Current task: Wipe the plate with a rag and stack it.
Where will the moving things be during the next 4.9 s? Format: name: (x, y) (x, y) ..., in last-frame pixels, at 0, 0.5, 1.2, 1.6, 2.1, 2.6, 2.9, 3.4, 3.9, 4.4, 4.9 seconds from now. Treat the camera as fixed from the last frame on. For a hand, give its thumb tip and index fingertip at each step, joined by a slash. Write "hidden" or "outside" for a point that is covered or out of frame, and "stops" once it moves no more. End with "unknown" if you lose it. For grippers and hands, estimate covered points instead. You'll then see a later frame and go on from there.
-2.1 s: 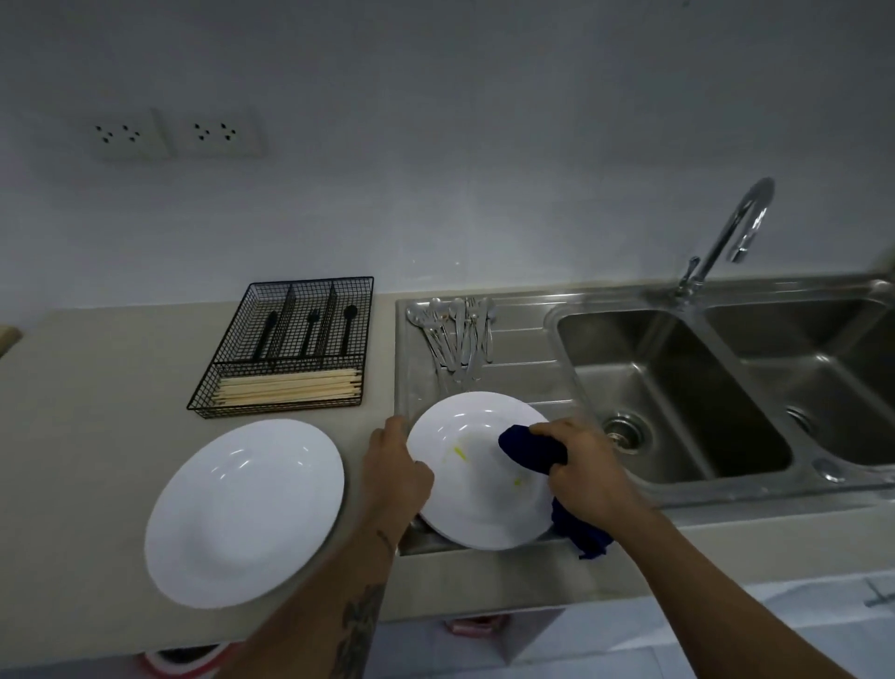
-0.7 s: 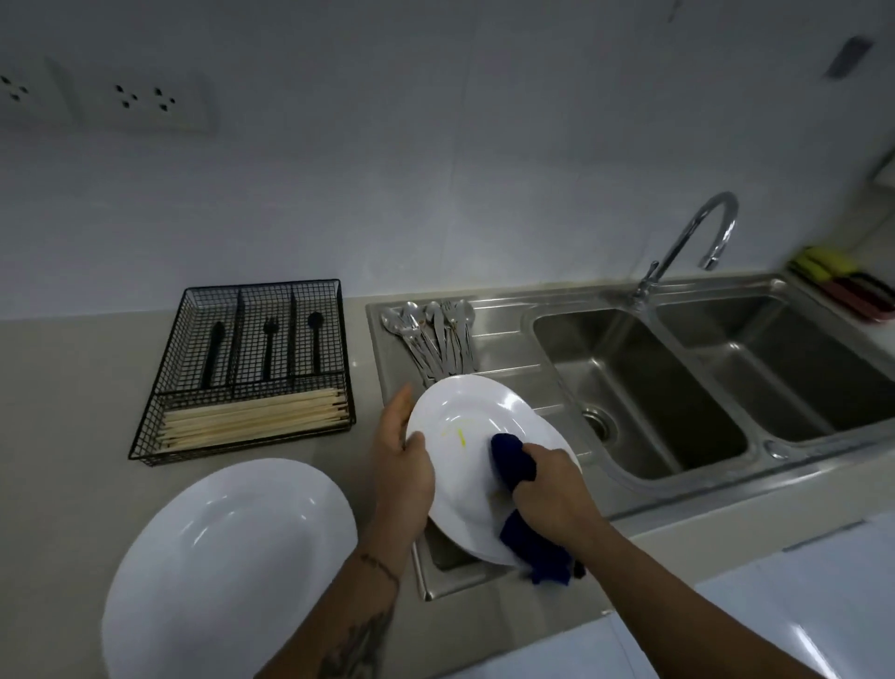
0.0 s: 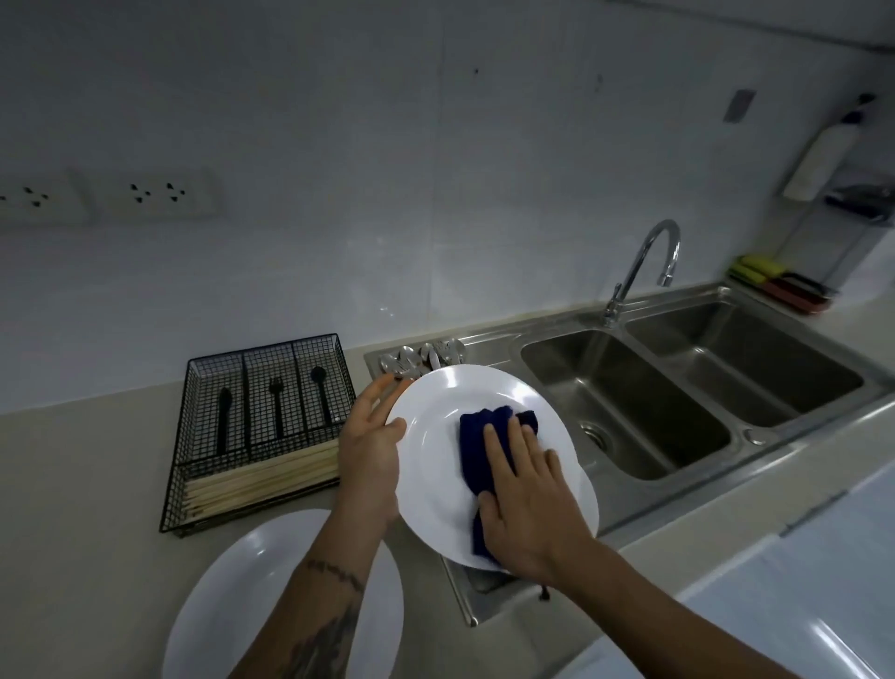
dark blue rag: (484, 451) (499, 397) (547, 406) (527, 501) (509, 400) (501, 395) (496, 444) (525, 413) (594, 410) (551, 373) (560, 375)
white plate: (481, 465) (467, 463) (526, 493) (516, 448) (508, 448) (507, 447) (485, 427) (470, 406) (521, 427) (535, 436) (523, 431)
left hand: (406, 428)/(397, 375) (388, 416)/(379, 365) (459, 419)/(465, 363) (447, 391)/(440, 342) (432, 389)/(426, 346) (431, 390)/(428, 349) (418, 377)/(418, 341) (418, 376)/(406, 350) (472, 394)/(480, 330) (494, 376)/(492, 328) (473, 368)/(475, 331)
right hand: (482, 483)/(488, 422) (500, 417)/(511, 352) (553, 424)/(556, 355) (529, 519)/(513, 446) (512, 400)/(512, 342) (504, 403)/(506, 337) (495, 452)/(489, 389) (528, 431)/(506, 378) (583, 397)/(573, 344) (524, 432)/(507, 363) (562, 373)/(559, 318)

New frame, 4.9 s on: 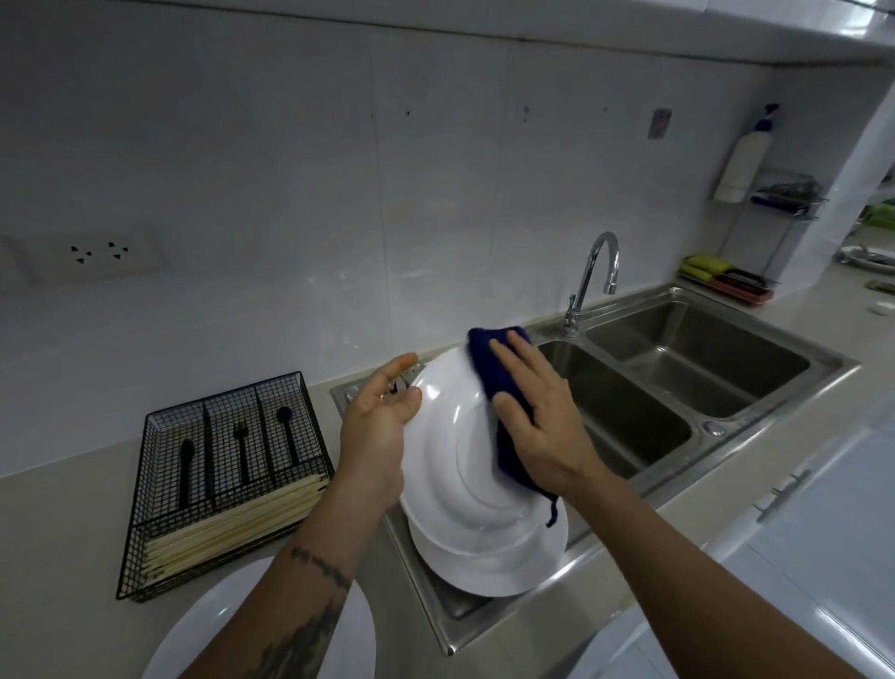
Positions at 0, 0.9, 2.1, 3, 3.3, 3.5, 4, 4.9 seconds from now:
dark blue rag: (501, 392) (500, 379) (500, 386) (525, 397) (532, 388) (506, 397) (458, 503) (396, 645)
white plate: (473, 451) (468, 401) (473, 415) (470, 423) (467, 385) (445, 405) (336, 535) outside
left hand: (419, 395)/(418, 358) (403, 365)/(389, 343) (413, 384)/(412, 362) (440, 373)/(433, 326) (421, 351)/(420, 308) (394, 362)/(390, 333) (210, 604)/(168, 554) outside
right hand: (501, 390)/(496, 338) (507, 341)/(493, 311) (511, 366)/(495, 324) (522, 351)/(498, 322) (530, 370)/(518, 338) (515, 395)/(490, 362) (452, 487)/(409, 464) (402, 584)/(360, 557)

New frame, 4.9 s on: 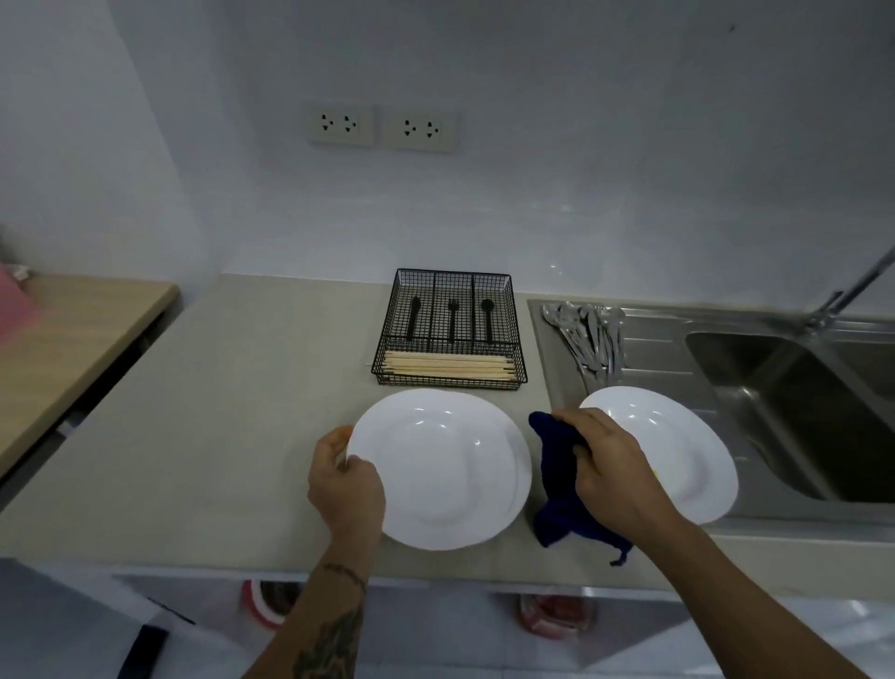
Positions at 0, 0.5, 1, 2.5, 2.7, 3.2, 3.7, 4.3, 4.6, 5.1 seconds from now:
dark blue rag: (561, 483) (615, 471) (724, 469) (647, 425) (667, 389) (640, 316) (660, 293) (730, 333) (722, 326) (648, 346)
white plate: (438, 468) (474, 460) (630, 293) stops
white plate: (660, 454) (660, 454) (660, 454) (678, 437) (666, 413) (675, 364) (692, 350) (687, 342) (683, 348) (690, 335)
left hand: (359, 472)/(359, 430) (380, 465)/(372, 426) (561, 444)/(572, 418) (625, 402)/(629, 358) (610, 375)/(614, 331) (618, 324)/(626, 283) (635, 305)/(633, 265) (634, 262)/(630, 235) (639, 280)/(638, 240) (649, 268)/(642, 244)
right hand: (579, 445)/(552, 411) (644, 434)/(620, 399) (737, 436)/(705, 409) (660, 429)/(655, 412) (682, 400)/(680, 383) (636, 349)/(650, 300) (647, 337)/(669, 275) (727, 342)/(734, 292) (720, 361)/(733, 313) (653, 337)/(650, 291)

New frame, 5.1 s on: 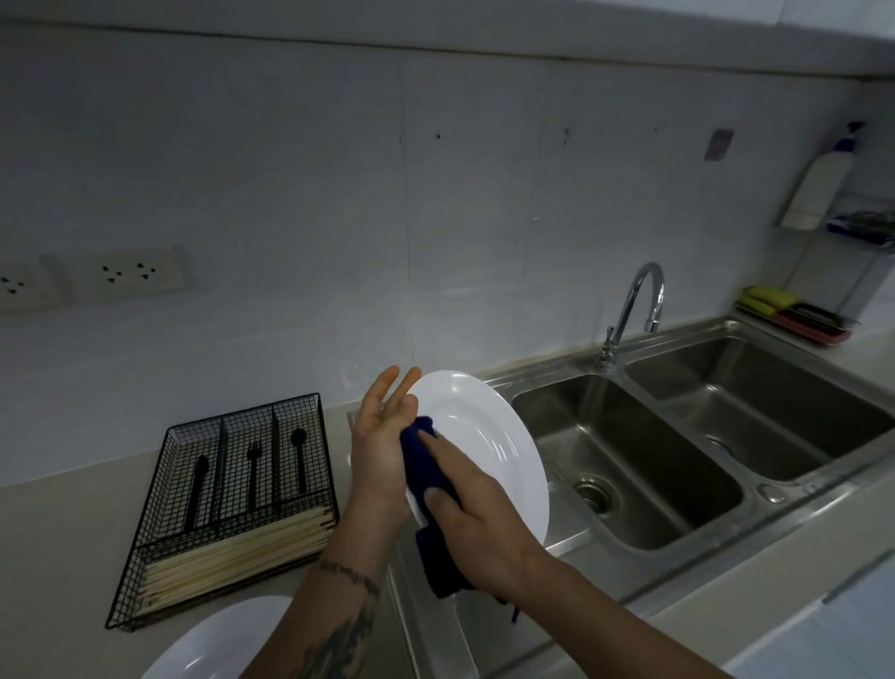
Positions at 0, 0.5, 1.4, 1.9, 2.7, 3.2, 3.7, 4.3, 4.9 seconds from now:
dark blue rag: (429, 497) (490, 428) (468, 444) (547, 414) (493, 413) (508, 444) (448, 396) (485, 356) (550, 431)
white plate: (473, 462) (440, 479) (414, 416) (469, 463) (473, 476) (455, 432) (478, 404) (472, 437) (494, 454)
left hand: (413, 396)/(402, 368) (383, 428)/(362, 375) (359, 406)/(326, 371) (408, 415)/(412, 393) (427, 425)/(424, 386) (394, 405)/(384, 381) (423, 386)/(421, 365) (424, 400)/(419, 363) (432, 416)/(429, 381)
right hand: (432, 484)/(417, 427) (498, 443)/(502, 390) (469, 483)/(455, 415) (527, 423)/(517, 381) (496, 453)/(493, 389) (512, 472)/(515, 410) (465, 437)/(446, 383) (497, 385)/(486, 334) (555, 456)/(549, 393)

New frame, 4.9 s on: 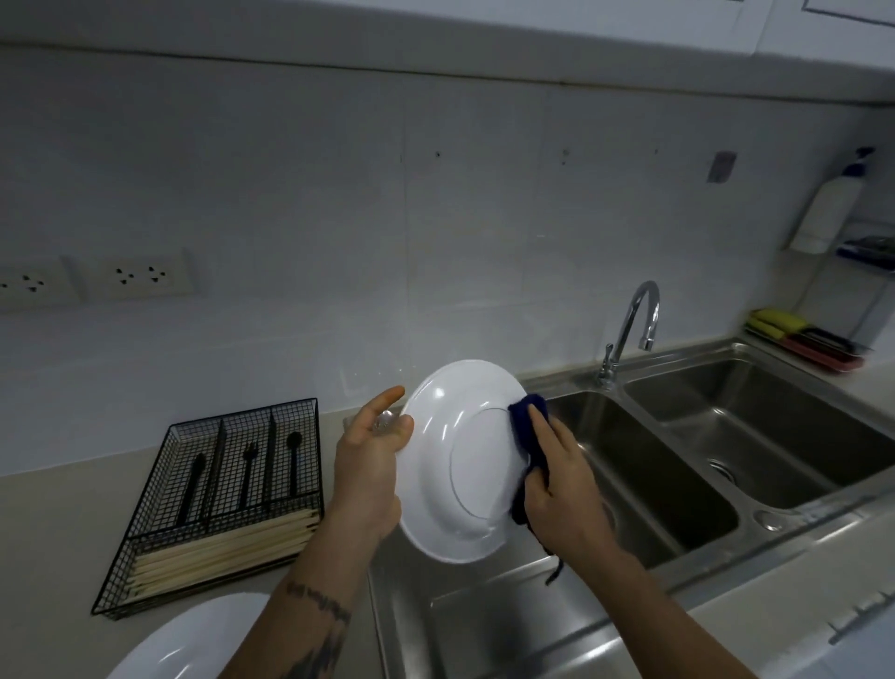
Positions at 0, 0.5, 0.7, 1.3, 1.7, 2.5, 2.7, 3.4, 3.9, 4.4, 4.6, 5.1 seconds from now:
dark blue rag: (526, 441) (555, 439) (551, 451) (434, 599) (358, 648) outside (395, 648) (389, 625) (431, 641) stops
white plate: (468, 461) (508, 445) (509, 445) (388, 540) outside outside outside outside outside outside outside outside
left hand: (411, 421)/(408, 386) (493, 412)/(520, 353) (479, 407)/(486, 348) (287, 584)/(236, 526) outside outside outside outside outside outside outside outside
right hand: (532, 467)/(529, 404) (554, 436)/(540, 390) (556, 454)/(543, 421) (476, 635)/(414, 598) (385, 657)/(311, 653) outside/(306, 672) (397, 676)/(378, 632) outside/(371, 614) (281, 636)/(308, 577) (252, 658)/(272, 596) (171, 648)/(200, 577) outside

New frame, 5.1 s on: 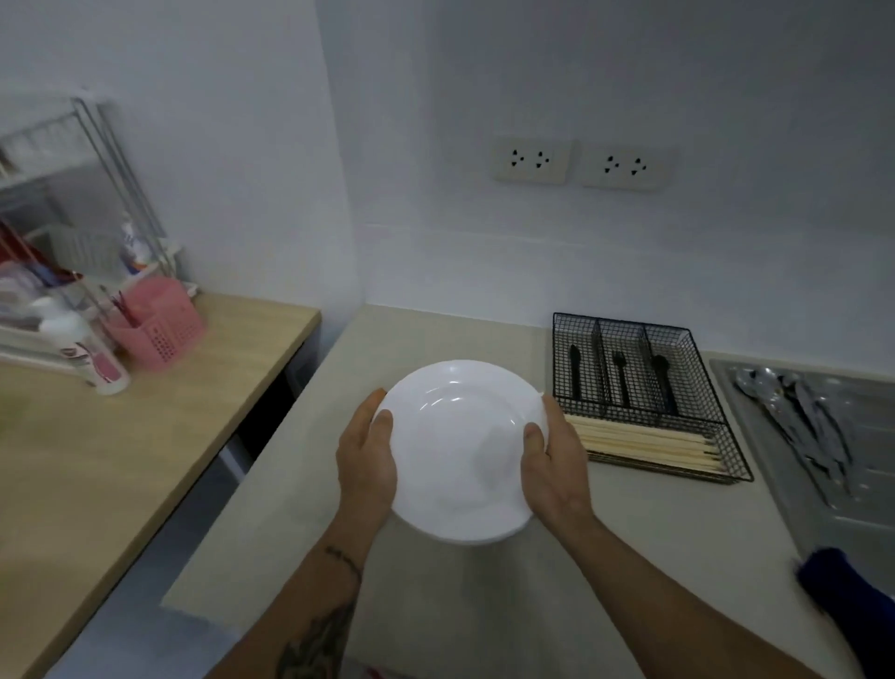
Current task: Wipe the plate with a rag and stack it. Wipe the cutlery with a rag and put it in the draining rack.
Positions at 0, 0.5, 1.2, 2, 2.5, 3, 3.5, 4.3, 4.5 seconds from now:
dark blue rag: (856, 605) (856, 605) (856, 605) (856, 605) (856, 605) (856, 605) (846, 596) outside outside
white plate: (460, 449) (422, 388) (442, 363) (444, 343) stops
left hand: (389, 410)/(383, 392) (359, 341)/(362, 328) (399, 324)/(400, 319) (402, 311)/(400, 304) (445, 334)/(455, 317) (654, 499)/(673, 476) (831, 596)/(829, 555) (843, 497)/(850, 474) (871, 484)/(881, 462)
right hand: (532, 425)/(540, 393) (479, 370)/(502, 352) (486, 347)/(507, 335) (487, 330)/(510, 319) (570, 388)/(588, 366) (840, 623)/(864, 576) (887, 675)/(863, 589) outside outside

